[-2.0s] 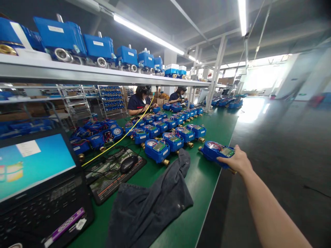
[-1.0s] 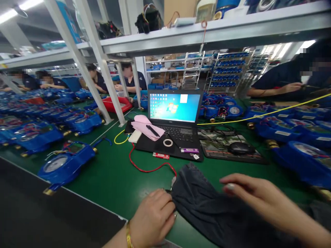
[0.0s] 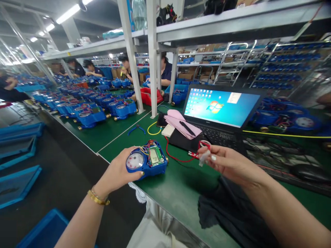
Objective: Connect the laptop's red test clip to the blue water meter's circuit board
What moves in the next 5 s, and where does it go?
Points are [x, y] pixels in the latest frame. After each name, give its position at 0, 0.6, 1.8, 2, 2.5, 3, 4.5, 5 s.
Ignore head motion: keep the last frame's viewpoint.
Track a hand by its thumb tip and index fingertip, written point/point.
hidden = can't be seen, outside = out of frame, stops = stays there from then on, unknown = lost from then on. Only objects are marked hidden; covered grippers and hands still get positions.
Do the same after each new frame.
blue water meter: [146, 161] [188, 176] [187, 171] [187, 171] [188, 172] [186, 172] [186, 168] [185, 168]
test clip with red cable: [205, 154] [199, 178] [201, 183] [202, 183] [200, 183] [200, 183] [204, 179] hidden
left hand: [140, 170]/[137, 148] [183, 199]/[180, 160] [188, 191]/[181, 160] [187, 191]/[181, 159] [187, 191]/[180, 159] [185, 193]/[181, 160] [187, 189]/[181, 158] [188, 188]/[181, 158]
right hand: [208, 158]/[200, 153] [199, 183]/[198, 182] [199, 183]/[200, 188] [199, 183]/[201, 190] [199, 185]/[200, 190] [197, 184]/[200, 191] [201, 181]/[199, 182] unknown

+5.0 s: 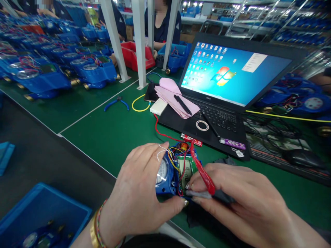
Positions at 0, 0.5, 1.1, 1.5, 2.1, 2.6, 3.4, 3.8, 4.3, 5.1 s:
blue water meter: [174, 172] [174, 173] [173, 175] [172, 175] [174, 176] [174, 175] [172, 176] [170, 175] [175, 176] [180, 200]
test clip with red cable: hidden hidden [197, 195] [196, 194] [200, 185] [201, 189] [197, 206] [192, 196] [198, 176] [217, 191]
left hand: [176, 191]/[170, 149] [175, 190]/[170, 149] [170, 195]/[171, 153] [173, 196]/[169, 152] [176, 196]/[170, 153] [175, 193]/[170, 153] [170, 193]/[171, 154] [167, 194]/[168, 152] [172, 191]/[172, 153] [198, 196]/[187, 212]

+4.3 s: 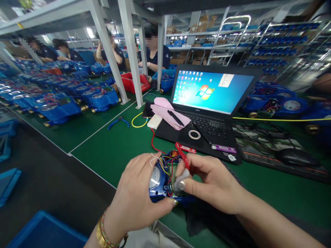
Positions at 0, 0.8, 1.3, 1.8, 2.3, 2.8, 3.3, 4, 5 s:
blue water meter: [168, 179] [166, 192] [166, 192] [166, 192] [166, 192] [165, 184] [166, 183] stops
test clip with red cable: [183, 175] [188, 179] [194, 186] [196, 182] [187, 179] [185, 189] [185, 192] [184, 192] [183, 199]
left hand: [167, 194]/[163, 159] [177, 186]/[172, 202] [184, 196]/[189, 229] [161, 211]/outside [153, 199]/[137, 163] [176, 203]/[162, 164] [178, 200]/[163, 164] [177, 198]/[162, 164] [170, 199]/[161, 166]
right hand: [178, 185]/[181, 185] [186, 200]/[181, 180] [197, 208]/[185, 187] [196, 195]/[186, 180] [186, 187]/[184, 189] [183, 192]/[181, 196] [182, 194]/[182, 199] [181, 194]/[180, 199] [179, 200]/[179, 207]

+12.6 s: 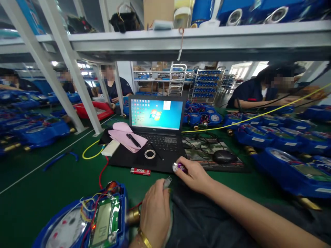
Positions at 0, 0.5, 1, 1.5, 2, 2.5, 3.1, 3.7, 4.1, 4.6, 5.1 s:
test clip with red cable: [167, 183] [169, 185] [169, 186] [170, 187] [175, 193] [176, 195] [173, 193] [171, 192] [169, 189] [168, 186] [168, 186]
purple lighter: [180, 167] [180, 180] [180, 185] [182, 181] [187, 182] [186, 178] [182, 178] [183, 176] [180, 175] [183, 180] [183, 182]
dark gray cloth: [220, 222] [220, 222] [220, 222] [220, 222] [220, 222] [226, 234] [222, 223] [219, 224] [218, 226] stops
left hand: [163, 189]/[167, 186] [164, 190]/[169, 188] [163, 192]/[169, 190] [165, 192]/[170, 191] [169, 198]/[173, 200] [171, 199]/[175, 201] [168, 196]/[172, 197] [166, 196]/[169, 198] [166, 194]/[169, 194] [164, 191]/[169, 189] [165, 191]/[170, 190]
right hand: [175, 169]/[177, 171] [177, 184]/[180, 184] [178, 188]/[181, 188] [178, 186]/[181, 187] [189, 188]/[188, 188] [183, 193]/[181, 187] [176, 189]/[183, 186] [176, 185]/[183, 186] [174, 181]/[176, 178] [179, 185]/[182, 185] [179, 186]/[181, 187]

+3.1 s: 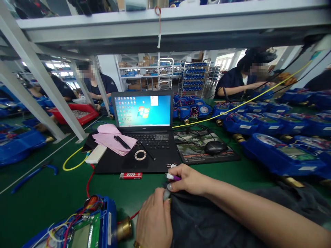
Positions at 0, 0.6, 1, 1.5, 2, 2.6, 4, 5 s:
test clip with red cable: [167, 194] [164, 193] [161, 191] [159, 189] [160, 189] [163, 191] [166, 191] [167, 199]
purple lighter: [174, 178] [175, 176] [172, 175] [175, 180] [175, 182] [176, 179] [171, 172] [153, 188]
dark gray cloth: [217, 222] [214, 224] [213, 225] stops
left hand: [161, 199]/[166, 199] [159, 199]/[163, 199] [158, 198]/[163, 196] [156, 196]/[161, 192] [157, 195]/[162, 193] [158, 198]/[162, 197] [162, 200]/[165, 191] [166, 214]/[171, 224]
right hand: [169, 190]/[176, 185] [168, 186]/[176, 186] [166, 182]/[169, 178] [171, 186]/[175, 185] [171, 186]/[174, 187] [175, 185]/[176, 184] [168, 186]/[160, 173] [165, 211]/[166, 195]

